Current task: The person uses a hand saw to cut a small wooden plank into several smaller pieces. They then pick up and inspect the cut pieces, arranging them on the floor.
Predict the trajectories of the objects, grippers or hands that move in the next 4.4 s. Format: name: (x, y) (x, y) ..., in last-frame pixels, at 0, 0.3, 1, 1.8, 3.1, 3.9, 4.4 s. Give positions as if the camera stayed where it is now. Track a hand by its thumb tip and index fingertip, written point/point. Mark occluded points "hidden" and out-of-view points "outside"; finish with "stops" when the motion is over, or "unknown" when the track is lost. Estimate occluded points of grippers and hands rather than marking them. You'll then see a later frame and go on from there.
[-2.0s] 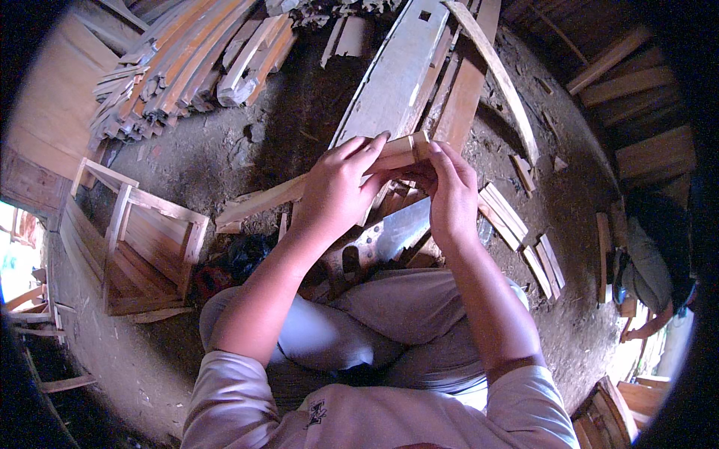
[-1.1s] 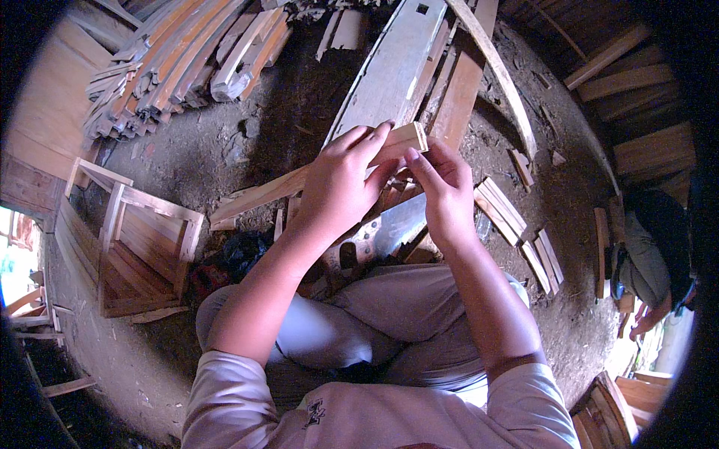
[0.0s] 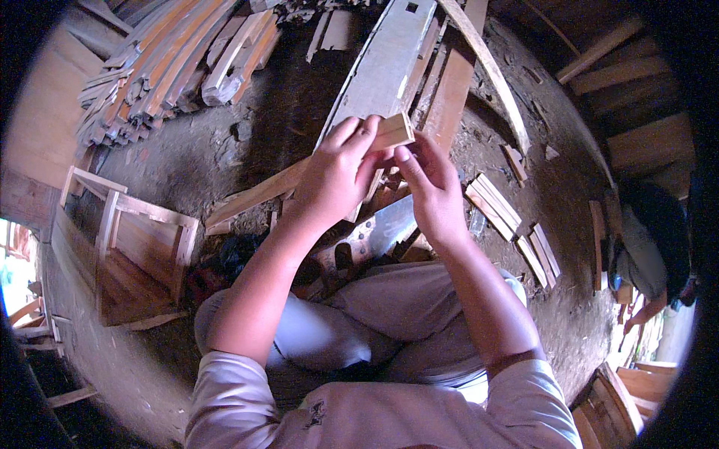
long narrow wooden plank: (306, 172) (294, 158) (313, 178) (122, 316) (134, 369) (357, 171) (371, 146)
hand saw with wooden handle: (380, 230) (387, 224) (401, 221) stops
small wooden block: (389, 126) (378, 99) (450, 140) (250, 308) (129, 370) hidden hidden
left hand: (381, 149)/(377, 116) (376, 127)/(361, 96) (377, 161)/(389, 142) (121, 346)/(72, 299) (178, 359)/(163, 348) (256, 235)/(267, 222) (275, 167)/(287, 169)
right hand: (399, 148)/(390, 146) (341, 292)/(348, 277) (458, 165)/(467, 127) (275, 326)/(267, 290) (149, 419)/(103, 396) (277, 241)/(251, 223) (335, 176)/(334, 136)

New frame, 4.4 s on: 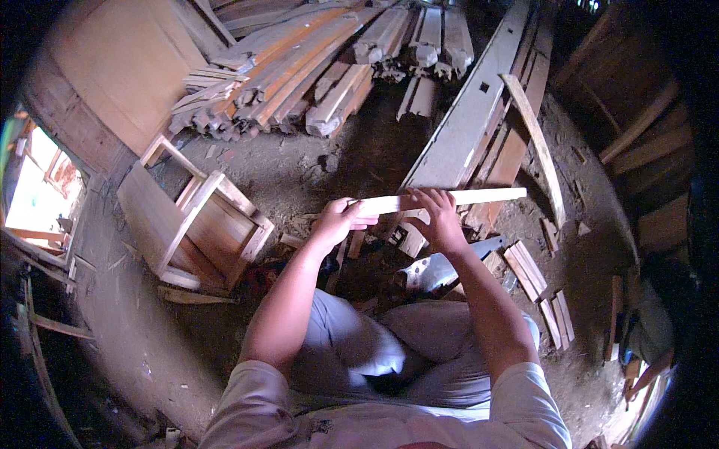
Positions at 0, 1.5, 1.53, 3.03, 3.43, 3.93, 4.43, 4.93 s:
long narrow wooden plank: (438, 199) (443, 211) (446, 209) (446, 158) (444, 157) (444, 157) (452, 156) (446, 158)
hand saw with wooden handle: (440, 267) (440, 267) (440, 267) hidden (533, 283) (408, 254) (401, 226) (403, 234)
left hand: (362, 198)/(368, 202) (358, 222)/(358, 199) (361, 224)/(363, 200) (389, 221)/(375, 212) (403, 233)/(379, 212) (382, 219)/(377, 215) (391, 222)/(390, 211) (385, 225)/(390, 216)
right hand: (406, 217)/(413, 185) (380, 230)/(378, 211) (381, 230)/(380, 213) (440, 286)/(446, 282) (520, 375)/(520, 375) (412, 283)/(420, 290) (401, 240)/(410, 249) (403, 249)/(410, 253)

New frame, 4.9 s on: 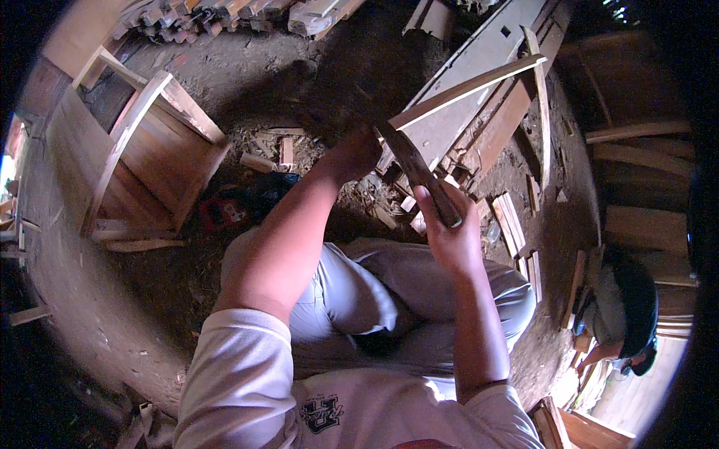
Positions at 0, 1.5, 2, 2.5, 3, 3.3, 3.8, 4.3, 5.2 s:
long narrow wooden plank: (458, 91) (457, 93) (459, 95) (459, 98) (457, 98) (458, 96) (457, 98) (462, 101) (443, 125)
hand saw with wooden handle: (416, 171) (409, 171) (408, 165) (418, 184) (423, 194) (408, 153) (401, 149) (420, 181) (525, 254)
left hand: (373, 151)/(379, 142) (376, 150)/(376, 141) (378, 145)/(378, 137) (380, 146)/(382, 139) (379, 144)/(380, 142) (383, 143)/(387, 135) (382, 142)/(382, 144) (380, 145)/(378, 135) (358, 116)/(353, 114)
right hand: (420, 193)/(424, 197) (411, 195)/(417, 207) (414, 199)/(418, 209) (422, 218)/(426, 224) (427, 232)/(429, 236) (413, 188)/(417, 196) (405, 179)/(409, 186) (423, 215)/(428, 223) (516, 349)/(510, 352)

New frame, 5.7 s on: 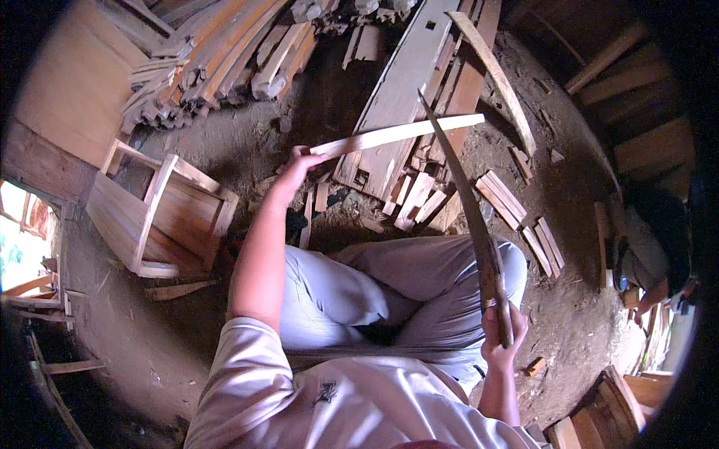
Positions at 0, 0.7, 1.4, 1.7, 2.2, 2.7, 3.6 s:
long narrow wooden plank: (393, 134) (198, 86) (322, 188) (307, 205) (307, 199) (303, 200) (304, 203)
hand saw with wooden handle: (474, 224) (487, 213) (484, 214) (439, 197) (389, 196) (384, 186) (376, 188)
left hand: (323, 160)/(313, 151) outside (334, 144)/(319, 136) (341, 170)/(322, 172) (340, 163)/(336, 167) (338, 153)/(338, 166) (341, 152)/(341, 162)
right hand: (488, 311)/(489, 311) (491, 307)/(492, 310) (499, 304)/(494, 307) (469, 275)/(469, 272) (422, 242)/(430, 241) (411, 218)/(415, 185) (400, 216)/(394, 188)

